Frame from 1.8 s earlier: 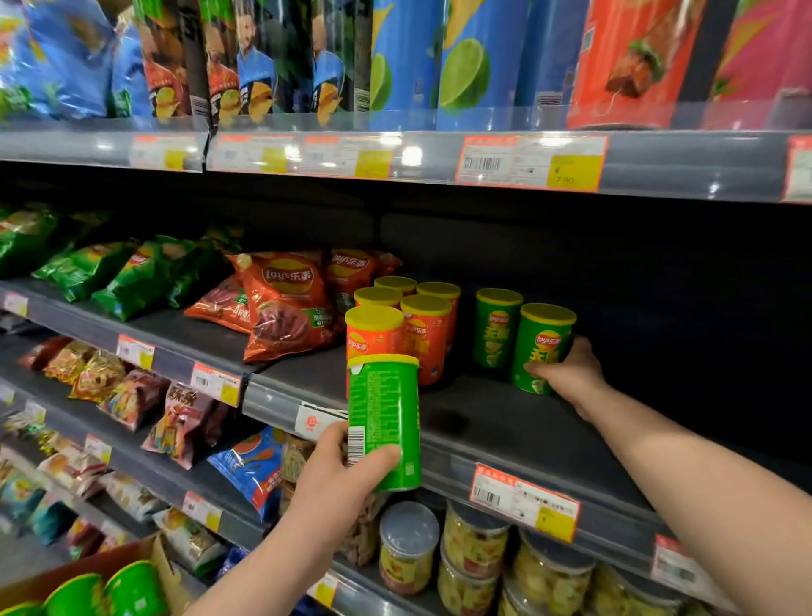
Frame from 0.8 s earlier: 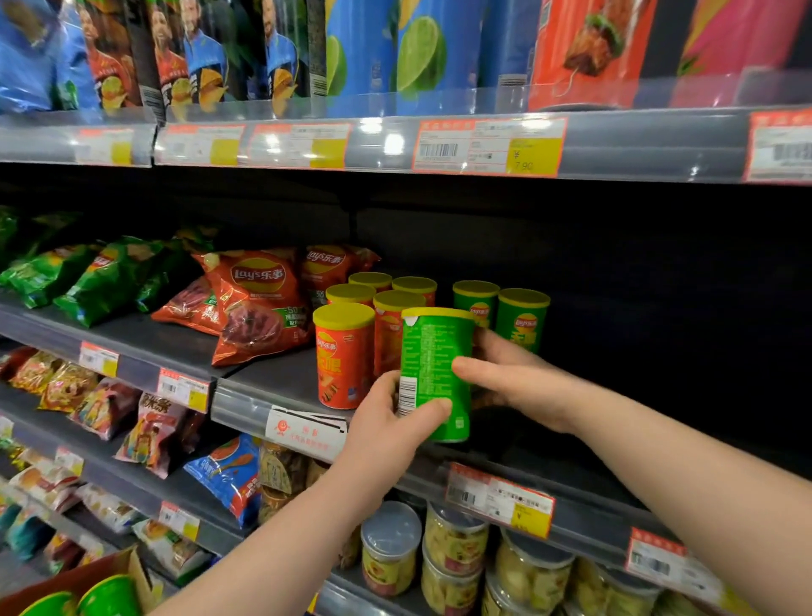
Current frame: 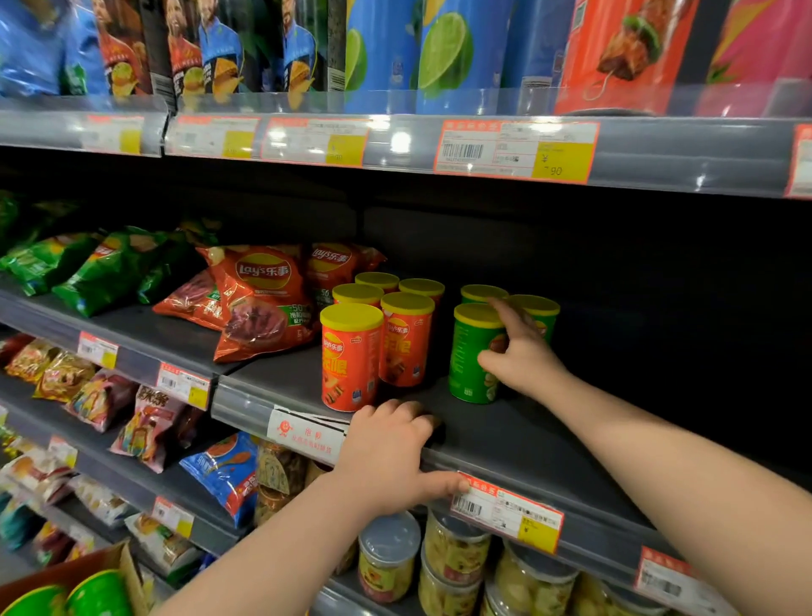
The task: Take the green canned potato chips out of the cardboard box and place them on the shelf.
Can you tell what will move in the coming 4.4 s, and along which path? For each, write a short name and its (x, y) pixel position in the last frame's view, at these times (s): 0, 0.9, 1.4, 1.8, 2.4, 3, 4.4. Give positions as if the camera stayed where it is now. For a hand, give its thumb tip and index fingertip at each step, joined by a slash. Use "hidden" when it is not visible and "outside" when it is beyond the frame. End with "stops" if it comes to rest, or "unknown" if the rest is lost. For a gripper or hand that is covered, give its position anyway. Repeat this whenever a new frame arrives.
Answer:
green Lay's chip can: (538, 316) (538, 316) (523, 344) (527, 336) (532, 333) (535, 329) hidden
green Lay's chip can: (477, 353) (468, 340) (473, 334) stops
left hand: (468, 480)/(439, 411) (467, 483)/(441, 410) (466, 483)/(440, 409) (468, 483)/(442, 410) (465, 483)/(442, 408) (461, 481)/(433, 422) outside
right hand: (479, 352)/(488, 292) (456, 339)/(460, 294) (499, 341)/(509, 273) (531, 342)/(531, 304) (527, 337)/(537, 299) (502, 395)/(506, 364) outside

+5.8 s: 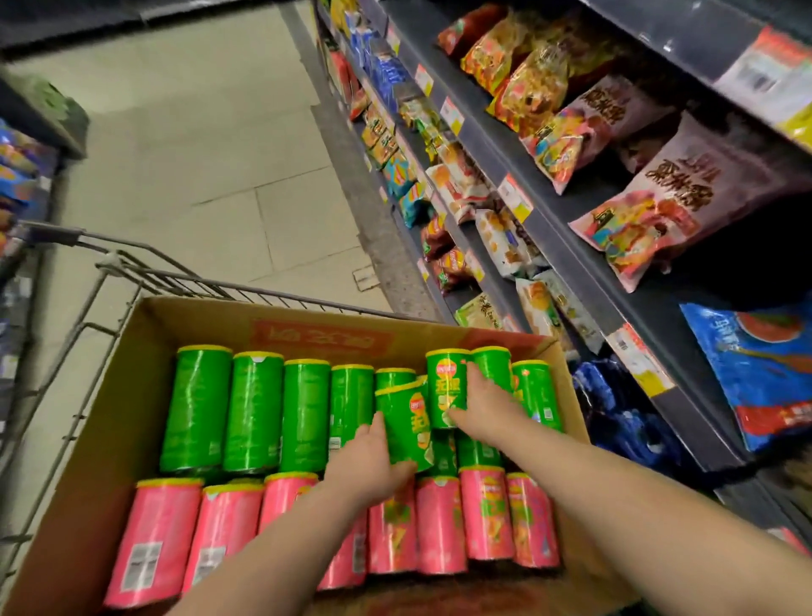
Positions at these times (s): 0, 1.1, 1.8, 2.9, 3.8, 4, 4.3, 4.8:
green Lay's chip can: (448, 387) (453, 455) outside hidden hidden hidden hidden hidden
green Lay's chip can: (405, 423) (389, 471) outside hidden hidden hidden hidden hidden
left hand: (415, 457)/(374, 406) (411, 484)/(376, 440) outside/(500, 596) unknown
right hand: (447, 409)/(470, 360) (440, 450)/(483, 417) outside unknown

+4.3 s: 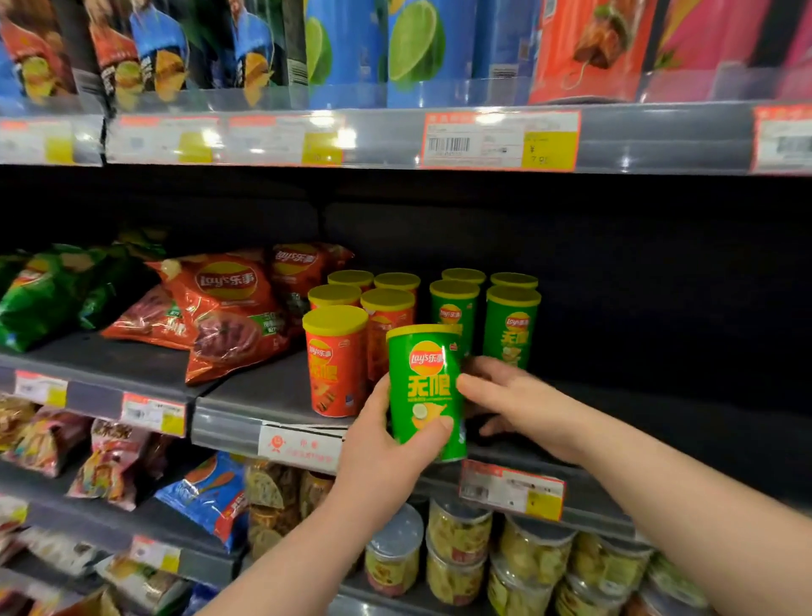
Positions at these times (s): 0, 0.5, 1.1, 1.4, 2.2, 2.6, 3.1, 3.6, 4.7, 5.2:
green Lay's chip can: (426, 391) (458, 360) (446, 344) stops
left hand: (452, 413)/(433, 373) (439, 483)/(412, 443) (437, 481)/(413, 440) (435, 482)/(412, 445) (360, 577)/(357, 530) outside/(295, 584) outside outside outside outside
right hand: (448, 381)/(447, 366) (446, 373)/(474, 343) (434, 375)/(461, 343) (438, 384)/(468, 357) (385, 555)/(389, 527) outside/(328, 570) outside outside outside outside

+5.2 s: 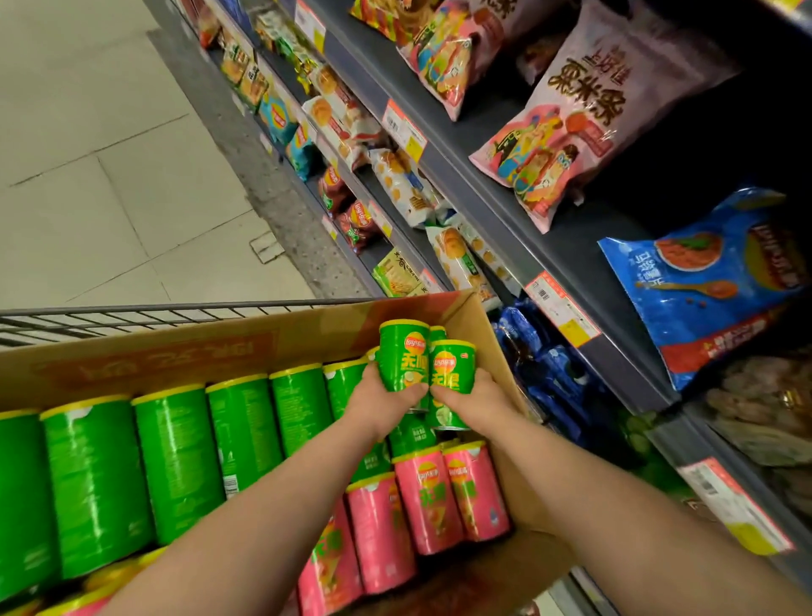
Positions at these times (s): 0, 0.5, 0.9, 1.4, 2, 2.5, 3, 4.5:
green Lay's chip can: (403, 362) (444, 422) outside hidden hidden hidden hidden hidden
green Lay's chip can: (450, 384) (502, 438) outside outside hidden hidden hidden hidden
left hand: (426, 386)/(392, 369) (468, 446)/(425, 415) outside/(596, 572) outside unknown
right hand: (430, 387)/(461, 378) (477, 439)/(499, 415) outside/(681, 593) outside unknown

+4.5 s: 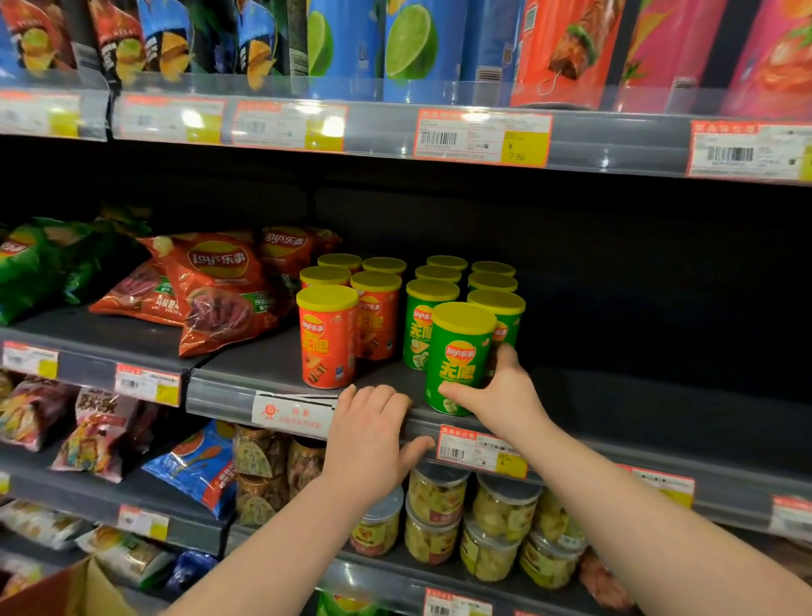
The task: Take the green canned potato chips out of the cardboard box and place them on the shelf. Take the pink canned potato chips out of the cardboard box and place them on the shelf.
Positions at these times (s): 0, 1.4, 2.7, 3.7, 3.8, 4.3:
left hand: (430, 436)/(404, 416) (388, 551)/(377, 513) outside outside outside outside
right hand: (441, 386)/(481, 349) (415, 540)/(403, 509) outside outside outside outside

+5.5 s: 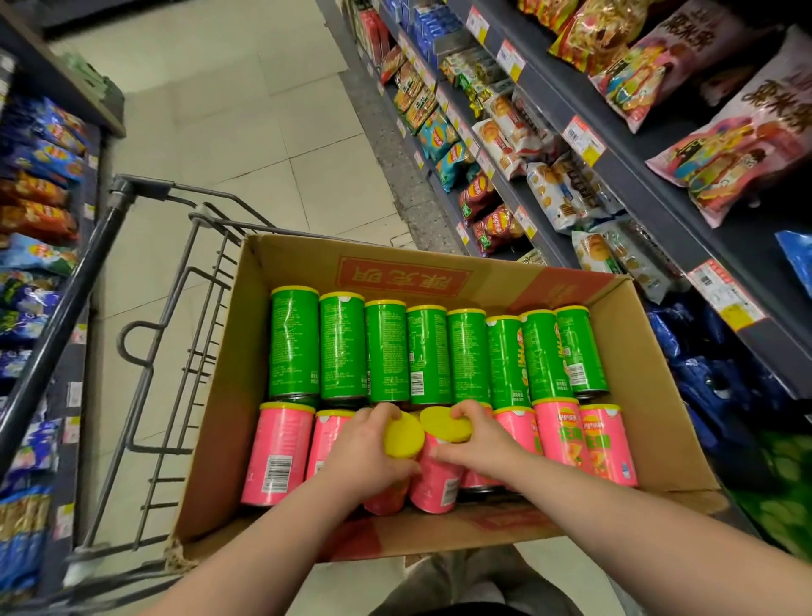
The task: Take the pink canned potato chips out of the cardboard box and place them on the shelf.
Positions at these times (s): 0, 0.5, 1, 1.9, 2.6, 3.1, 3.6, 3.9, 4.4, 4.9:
pink Lay's chip can: (395, 464) (393, 458) (416, 496) outside hidden hidden hidden hidden hidden hidden
pink Lay's chip can: (440, 461) (459, 451) (504, 503) outside hidden hidden hidden hidden hidden hidden
left hand: (420, 463)/(401, 409) (421, 443)/(391, 399) (444, 479)/(404, 409) outside unknown
right hand: (427, 449)/(448, 413) (440, 433)/(464, 392) (479, 465)/(526, 413) outside unknown

